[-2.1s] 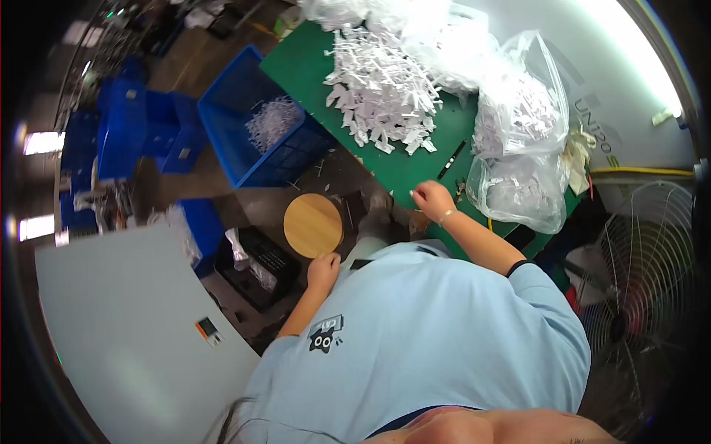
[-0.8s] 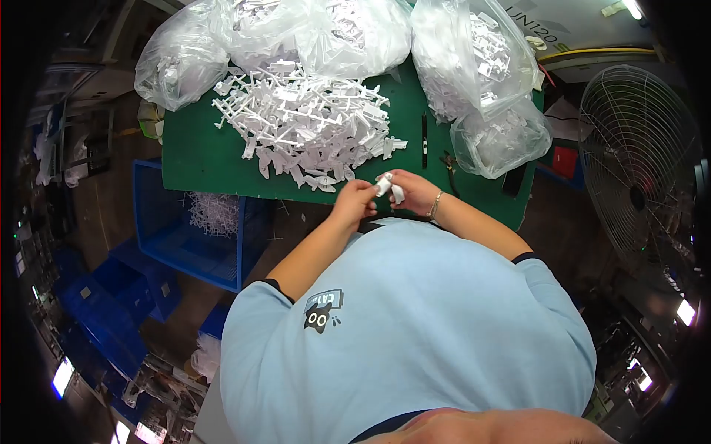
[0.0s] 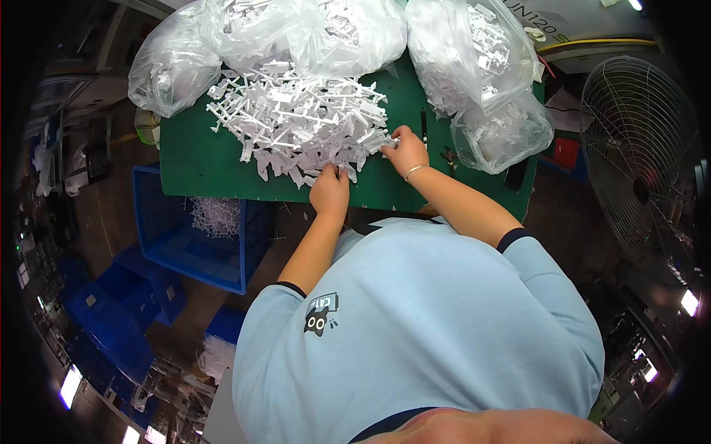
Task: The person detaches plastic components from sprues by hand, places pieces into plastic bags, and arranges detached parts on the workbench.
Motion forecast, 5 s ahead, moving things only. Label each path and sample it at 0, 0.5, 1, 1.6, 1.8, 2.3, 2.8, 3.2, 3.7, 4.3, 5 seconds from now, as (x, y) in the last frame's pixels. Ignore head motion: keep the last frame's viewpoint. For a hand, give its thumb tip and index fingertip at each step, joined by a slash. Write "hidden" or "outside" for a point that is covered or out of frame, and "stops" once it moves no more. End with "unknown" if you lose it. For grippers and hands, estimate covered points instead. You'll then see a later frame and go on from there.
stack of white plastic parts: (393, 143) (403, 175) (406, 163) hidden hidden hidden (406, 152) (419, 191) (451, 185) (467, 188) (473, 190)
left hand: (345, 170)/(335, 173) (383, 187)/(375, 189) (380, 152)/(372, 144) (370, 151)/(365, 146) (359, 161)/(357, 162) (363, 165)/(361, 171) (366, 175)/(365, 179) (408, 181)/(401, 189) (406, 144)/(407, 131) (407, 129)/(375, 109) (411, 143)/(412, 143)
right hand: (384, 147)/(396, 136) (399, 172)/(392, 164) (395, 171)/(396, 167) (388, 152)/(389, 149) (385, 153)/(387, 148) (390, 158)/(393, 148) (402, 158)/(400, 151) (412, 174)/(400, 173) (448, 175)/(441, 171) (463, 178)/(458, 174) (469, 179)/(464, 176)

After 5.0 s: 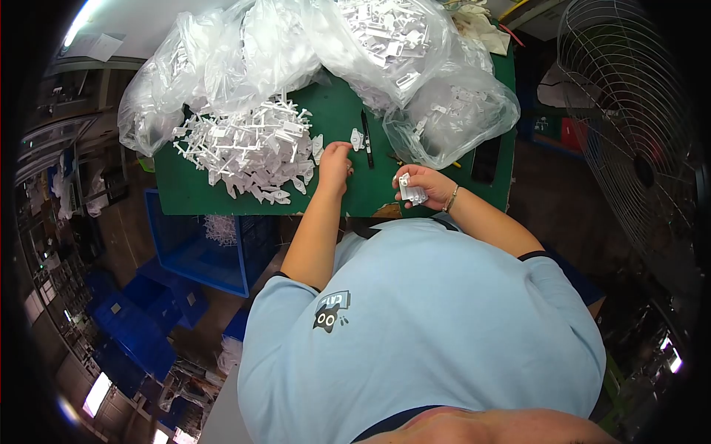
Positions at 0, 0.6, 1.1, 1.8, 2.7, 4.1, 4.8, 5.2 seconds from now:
stack of white plastic parts: (411, 191) (413, 196) (412, 200) (409, 194) (194, 140) hidden hidden hidden
small bunch of white plastic parts: (357, 140) (359, 140) (334, 135) (356, 201) hidden hidden hidden hidden
left hand: (347, 149)/(351, 148) (361, 142)/(350, 136) (350, 143)/(337, 132) (356, 193)/(358, 184) (114, 141)/(131, 134) (236, 198)/(238, 200) (322, 211)/(316, 187) (317, 210)/(315, 194)
right hand: (405, 180)/(399, 177) (404, 186)/(399, 185) (402, 192)/(398, 190) (405, 183)/(390, 179) (190, 107)/(183, 113) (322, 128)/(322, 134) (356, 174)/(342, 158) (335, 144)/(332, 132)

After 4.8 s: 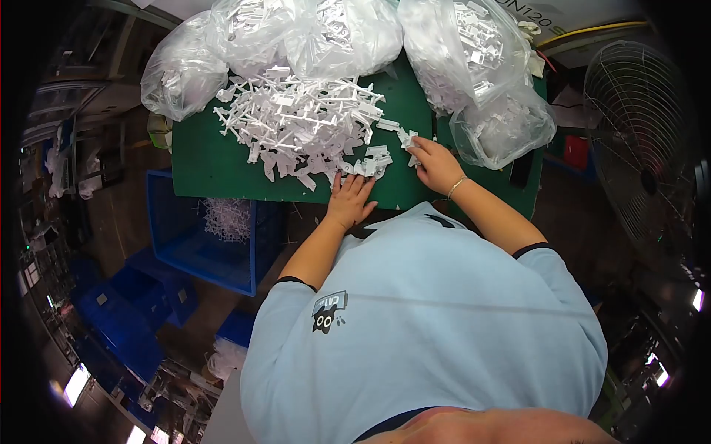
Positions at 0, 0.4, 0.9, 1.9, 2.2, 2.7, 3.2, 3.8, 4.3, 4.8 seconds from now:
stack of white plastic parts: (388, 125) (392, 126) (412, 116) (393, 162) (416, 163) (398, 170) hidden hidden (384, 171) (385, 175)
handful of white plastic parts: hidden hidden hidden hidden hidden (371, 156) (340, 184) (355, 174) (367, 166) (362, 182)
left hand: (374, 202)/(372, 176) (371, 199)/(372, 182) (378, 162)/(374, 154) (383, 158)/(382, 160) (368, 169)/(363, 161) (371, 162)/(367, 154) (332, 167)/(341, 171) (356, 180)/(357, 184) (368, 171)/(360, 164) (357, 166)/(369, 164)
right hand: (421, 166)/(411, 148) (404, 134)/(404, 122) (413, 120)/(410, 116) (383, 137)/(375, 139) (407, 139)/(395, 144) (398, 176)/(399, 163) (408, 173)/(406, 164) (372, 176)/(377, 164) (389, 172)/(387, 161) (373, 187)/(373, 172)

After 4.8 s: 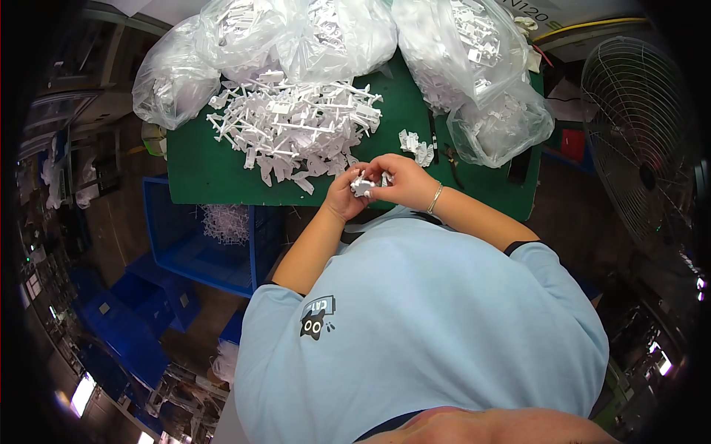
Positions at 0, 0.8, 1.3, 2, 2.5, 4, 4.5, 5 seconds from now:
stack of white plastic parts: (384, 179) hidden hidden hidden hidden hidden (417, 135) (412, 138)
handful of white plastic parts: (361, 186) (360, 185) (365, 183) (361, 185) (362, 185) (363, 177) (373, 176) (370, 179)
left hand: (355, 169)/(367, 167) (361, 179)/(368, 164) (368, 177)/(374, 163) (365, 174)/(369, 169) (366, 173)/(371, 161) (352, 158)/(366, 163) (371, 158)/(382, 149) (369, 165)/(376, 166)
right hand: (372, 192)/(372, 177) (422, 138)/(420, 135) (419, 122)/(412, 113) (415, 114)/(418, 109) (393, 121)/(395, 110) (409, 141)/(412, 128) (402, 143)/(409, 135) (414, 144)/(422, 142)

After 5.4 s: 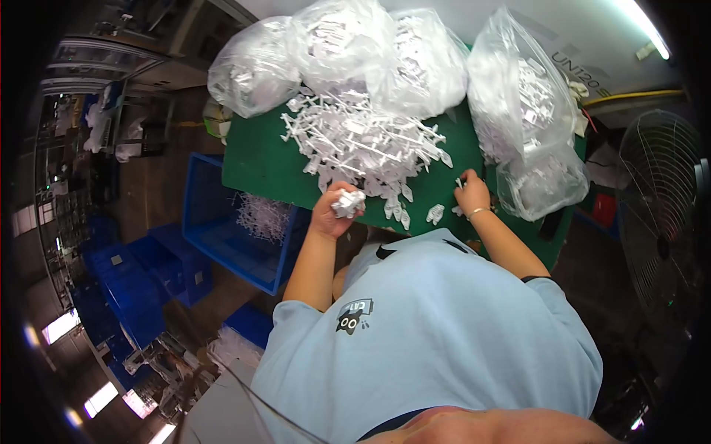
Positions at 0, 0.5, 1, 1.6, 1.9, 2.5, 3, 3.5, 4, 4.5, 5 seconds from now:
stack of white plastic parts: (460, 182) (466, 177) (370, 66) hidden hidden hidden hidden hidden hidden hidden hidden
handful of white plastic parts: (348, 203) (236, 82) (240, 73) stops
small stack of white plastic clips: hidden hidden hidden hidden hidden hidden hidden (449, 205) (447, 203) (420, 220) (431, 222)
white plastic clip: hidden hidden hidden hidden (357, 201) (357, 201) (356, 203) (365, 204) (375, 205) (419, 219) hidden
white diamond-shaped plastic piece: hidden hidden hidden (432, 202) (464, 205) (460, 198) (460, 198) (470, 190) stops
left hand: (337, 192)/(348, 190) (214, 74)/(231, 73) (193, 84)/(217, 87) (276, 165)/(282, 169) (324, 189)/(312, 185) (335, 192)/(326, 197) (358, 196)/(345, 197) (360, 201)/(352, 204) (375, 203)/(379, 196) (415, 218)/(413, 217) (390, 209)/(379, 207)
right hand: (460, 188)/(465, 178) (474, 165)/(469, 161) (379, 38)/(358, 44) (434, 94)/(414, 95) (470, 203)/(472, 205) (459, 215)/(465, 201) (452, 207)/(463, 189) (467, 200)/(474, 190) (453, 207)/(452, 200) (425, 213)/(414, 210) (423, 210)/(429, 219)

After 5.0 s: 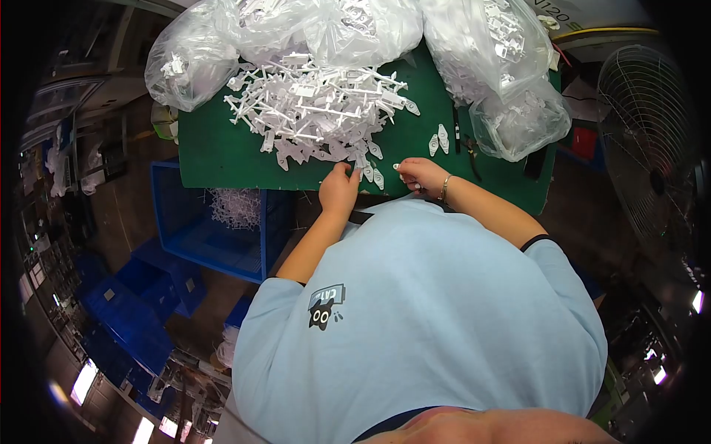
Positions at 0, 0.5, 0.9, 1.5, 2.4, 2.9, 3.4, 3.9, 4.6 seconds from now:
small stack of white plastic clips: (407, 178) (406, 174) (396, 155) hidden hidden hidden hidden hidden hidden
white diamond-shaped plastic piece: (409, 168) (409, 168) (409, 168) (409, 168) (409, 168) (407, 170) (385, 175) hidden hidden
white diamond-shaped plastic piece: (434, 144) (434, 144) (434, 144) (433, 144) (431, 145) (417, 161) (387, 161) hidden hidden
white diamond-shaped plastic piece: (443, 139) (443, 139) (443, 139) (441, 139) (437, 140) (424, 160) (392, 163) hidden hidden
pair of white diamond-shaped plastic pieces: hidden hidden (354, 173) (354, 173) (360, 173) (377, 178) (377, 177) hidden hidden
left hand: (359, 171)/(347, 171) (366, 161)/(357, 161) (324, 169)/(315, 154) (345, 180)/(334, 177) (370, 176)/(350, 171) (397, 188)/(365, 164) (378, 188)/(363, 162) (325, 181)/(320, 162) (238, 164)/(232, 147)
right hand: (396, 166)/(404, 175) (399, 161)/(402, 170) (388, 155)/(390, 154) (418, 144)/(417, 137) (432, 149)/(443, 132) (418, 190)/(421, 147) (393, 190)/(383, 166) (333, 185)/(332, 164) (255, 170)/(251, 152)

